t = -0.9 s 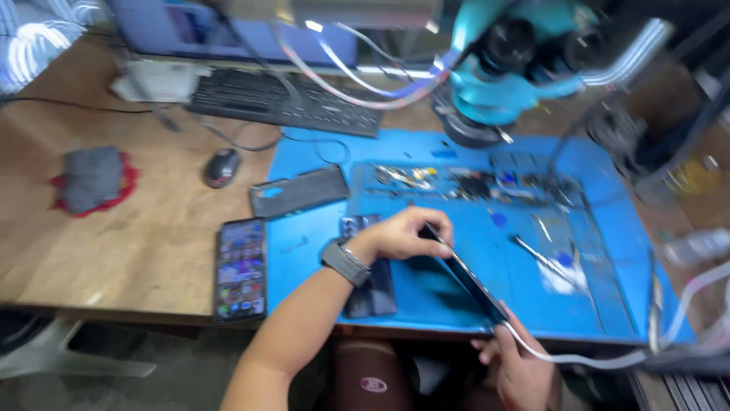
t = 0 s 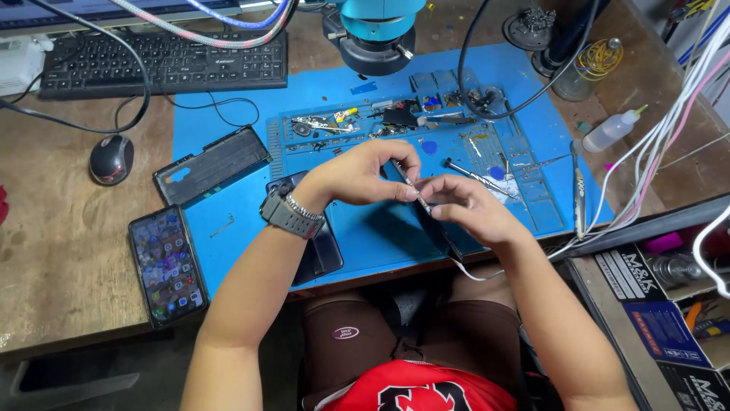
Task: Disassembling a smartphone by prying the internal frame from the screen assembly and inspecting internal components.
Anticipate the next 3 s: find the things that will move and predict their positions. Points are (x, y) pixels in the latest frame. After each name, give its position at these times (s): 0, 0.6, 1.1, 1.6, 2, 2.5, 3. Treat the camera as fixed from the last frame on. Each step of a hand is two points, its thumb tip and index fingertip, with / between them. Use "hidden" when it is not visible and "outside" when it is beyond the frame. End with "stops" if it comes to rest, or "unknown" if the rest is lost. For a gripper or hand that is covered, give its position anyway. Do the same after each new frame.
black smartphone with white cable plugged in: (427, 212) (441, 220) (433, 224) (433, 226) stops
left hand: (420, 196)/(414, 184) (433, 195)/(439, 196) (422, 196)/(432, 200) stops
right hand: (435, 211)/(427, 200) (438, 220)/(436, 202) (431, 225)/(433, 204) (429, 229)/(433, 206) stops

